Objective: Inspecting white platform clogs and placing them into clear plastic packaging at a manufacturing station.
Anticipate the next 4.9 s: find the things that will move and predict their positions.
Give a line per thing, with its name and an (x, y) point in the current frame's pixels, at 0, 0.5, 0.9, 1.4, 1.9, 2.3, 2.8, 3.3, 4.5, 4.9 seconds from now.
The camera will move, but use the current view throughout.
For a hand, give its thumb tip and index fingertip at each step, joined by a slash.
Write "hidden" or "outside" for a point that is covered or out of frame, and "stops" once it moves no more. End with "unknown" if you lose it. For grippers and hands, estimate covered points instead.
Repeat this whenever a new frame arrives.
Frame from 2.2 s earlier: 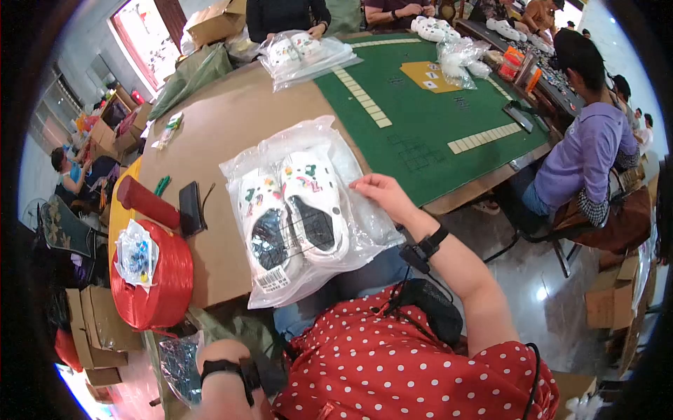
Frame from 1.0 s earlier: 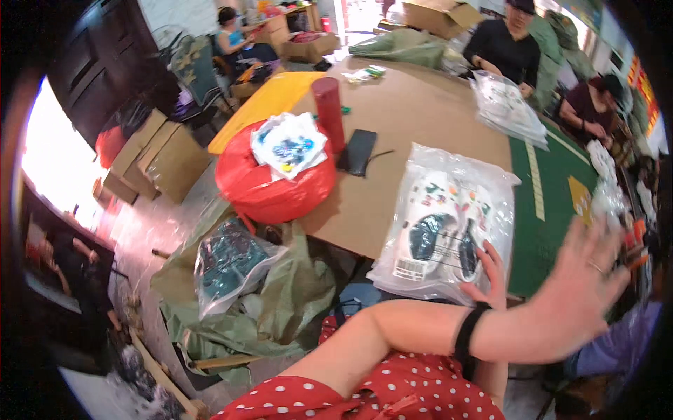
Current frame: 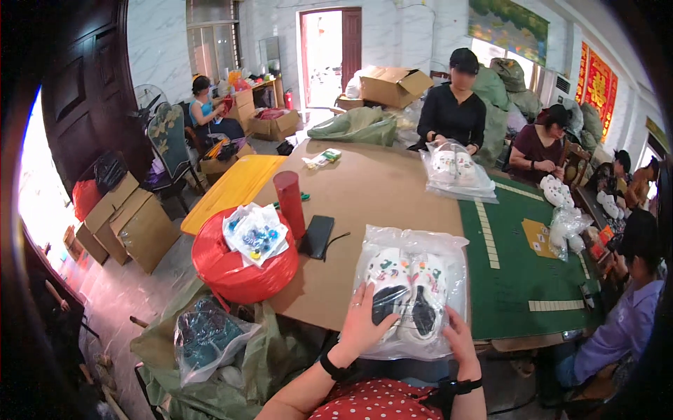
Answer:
red thermos bottle: (291, 208) (291, 208) (291, 208) (291, 208) (291, 208) (291, 208) (291, 208) (291, 208) (292, 196) (338, 231)
red thermos lid: (286, 183) (286, 183) (286, 183) (286, 183) (286, 183) (286, 183) (286, 183) (286, 183) (290, 177) (321, 192)
left hand: (397, 316)/(369, 284) (380, 316)/(366, 289) (377, 317)/(363, 289) (376, 316)/(363, 289) (378, 318)/(365, 290) (381, 318)/(366, 290) (384, 319)/(368, 290) (383, 322)/(366, 288) (303, 193)/(277, 181) (345, 228)/(323, 201)
right hand: (439, 331)/(445, 307) (432, 329)/(438, 310) (431, 329)/(437, 309) (430, 329)/(437, 309) (432, 332)/(438, 312) (434, 332)/(441, 311) (439, 338)/(453, 313) (417, 353)/(417, 339) (414, 352)/(416, 336) (427, 353)/(436, 328)

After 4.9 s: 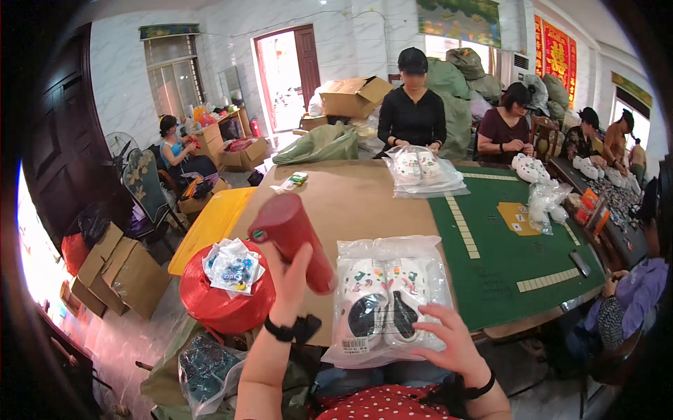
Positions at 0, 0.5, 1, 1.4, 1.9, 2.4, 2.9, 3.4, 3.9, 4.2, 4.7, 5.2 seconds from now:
red thermos bottle: (303, 252) (390, 377) (366, 394) (368, 362) (364, 354) (364, 363) (360, 360) (362, 362) (354, 363) (347, 365) (331, 376) (332, 352)
red thermos lid: (280, 218) (405, 371) (382, 396) (386, 356) (377, 343) (377, 353) (379, 350) (384, 352) (382, 357) (422, 328) (451, 342) (459, 339)
left hand: (308, 248)/(285, 226) (397, 398)/(404, 347) (363, 415)/(392, 388) (381, 383)/(376, 338) (379, 377)/(376, 325) (378, 389)/(382, 336) (374, 384)/(367, 333) (373, 389)/(373, 339) (368, 389)/(369, 338) (358, 391)/(355, 339) (343, 403)/(338, 382) outside
right hand: (412, 353)/(415, 327) (386, 393)/(399, 343) outside/(360, 409) (382, 386)/(385, 328) (394, 368)/(359, 329) (379, 383)/(372, 326) (376, 378)/(375, 317) (390, 398)/(368, 331) (413, 372)/(365, 369) (423, 361)/(416, 329) (442, 371)/(461, 325) (447, 367)/(471, 320)

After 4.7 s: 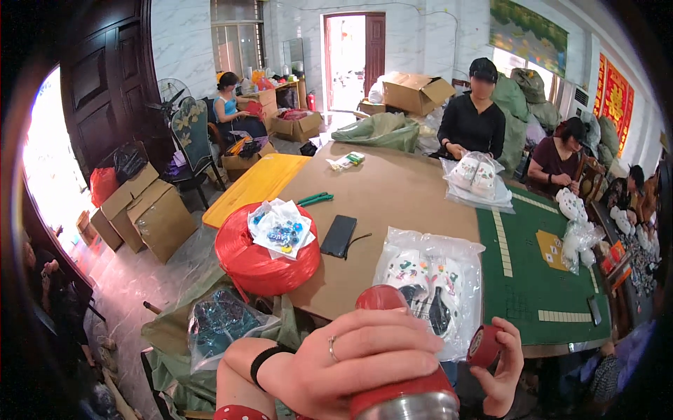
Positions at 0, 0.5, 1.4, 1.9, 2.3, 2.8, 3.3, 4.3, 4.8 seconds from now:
red thermos bottle: (393, 355) (421, 329) (445, 296) (453, 303) (442, 319) (419, 362) (418, 362) (442, 343) (453, 321)
left hand: (402, 384)/(426, 357) (427, 399)/(452, 405) (442, 389)/outside (445, 406)/outside (465, 408)/(512, 402) (422, 412)/(466, 337) (421, 414)/(470, 348) (436, 389)/(486, 383) (447, 401)/(489, 419)

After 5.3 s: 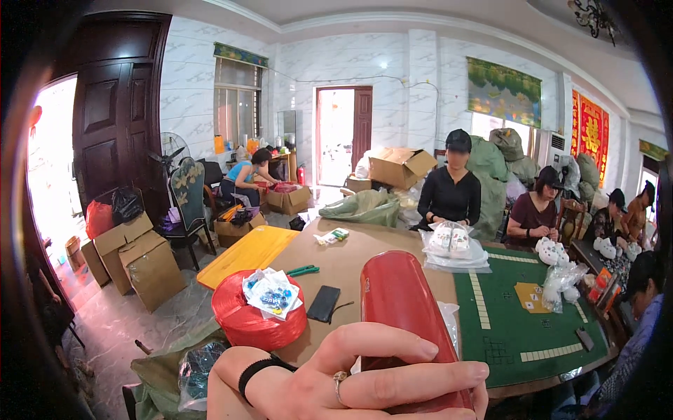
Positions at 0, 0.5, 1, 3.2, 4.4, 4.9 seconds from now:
red thermos bottle: (406, 325) (406, 332) (387, 346) (368, 390) (384, 372) (376, 308)
red thermos lid: hidden hidden hidden (382, 354) (400, 360) (390, 289)
left hand: (427, 402)/(443, 415) (418, 398)/outside (415, 417)/(441, 392) (372, 417)/(379, 378) (388, 402)/(397, 360) (388, 327)/(378, 293)
right hand: (441, 403)/(461, 373) (440, 405)/(461, 374) (440, 404)/(461, 374) (390, 415)/(388, 366) (384, 401)/(401, 360) (405, 374)/(435, 335)

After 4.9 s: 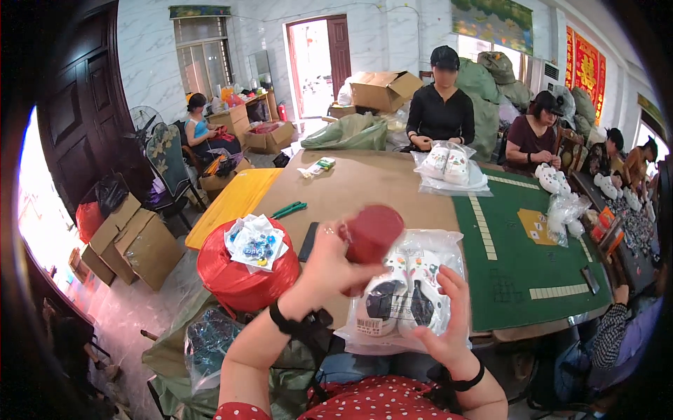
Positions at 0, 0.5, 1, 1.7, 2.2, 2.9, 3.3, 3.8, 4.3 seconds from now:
white clogs with charms in clear plastic bag: (408, 290) (408, 290) (408, 290) (408, 290) (402, 289) (399, 287) (418, 268) stops
red thermos bottle: (364, 252) (303, 197) (276, 206) (285, 207) stops
red thermos lid: (376, 228) (293, 171) (272, 187) (278, 185) stops
left hand: (384, 268)/(368, 227) (311, 186)/(299, 178) (285, 198)/(273, 195) (360, 263)/(350, 224) (383, 319)/(357, 283) (365, 312)/(364, 303) (382, 313)/(368, 276) (386, 303)/(381, 286) (383, 298)/(381, 288)
right hand: (409, 326)/(440, 277) (450, 335)/(458, 321) (462, 337)/(467, 330) (458, 328)/(465, 319) (409, 323)/(439, 296) (413, 322)/(426, 312) (431, 318)/(462, 283) (430, 310)/(457, 280) (430, 303)/(448, 287)

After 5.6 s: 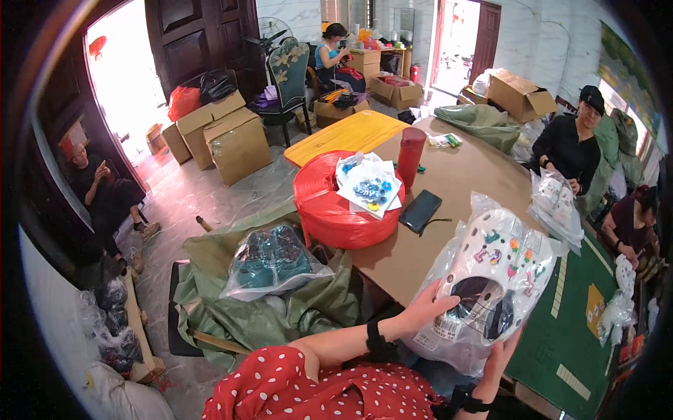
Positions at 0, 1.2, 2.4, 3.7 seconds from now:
white clogs with charms in clear plastic bag: (492, 275) (351, 285) (290, 322) (288, 310)
green woven sack: (271, 304) (243, 306) (252, 303) (265, 296)
left hand: (457, 299)/(458, 283) (293, 350)/(296, 326) (282, 376)/(279, 372) (259, 335)/(258, 329)
right hand: (497, 337)/(517, 316) (420, 286)/(398, 290) (296, 325)/(290, 289) (302, 319)/(301, 281)

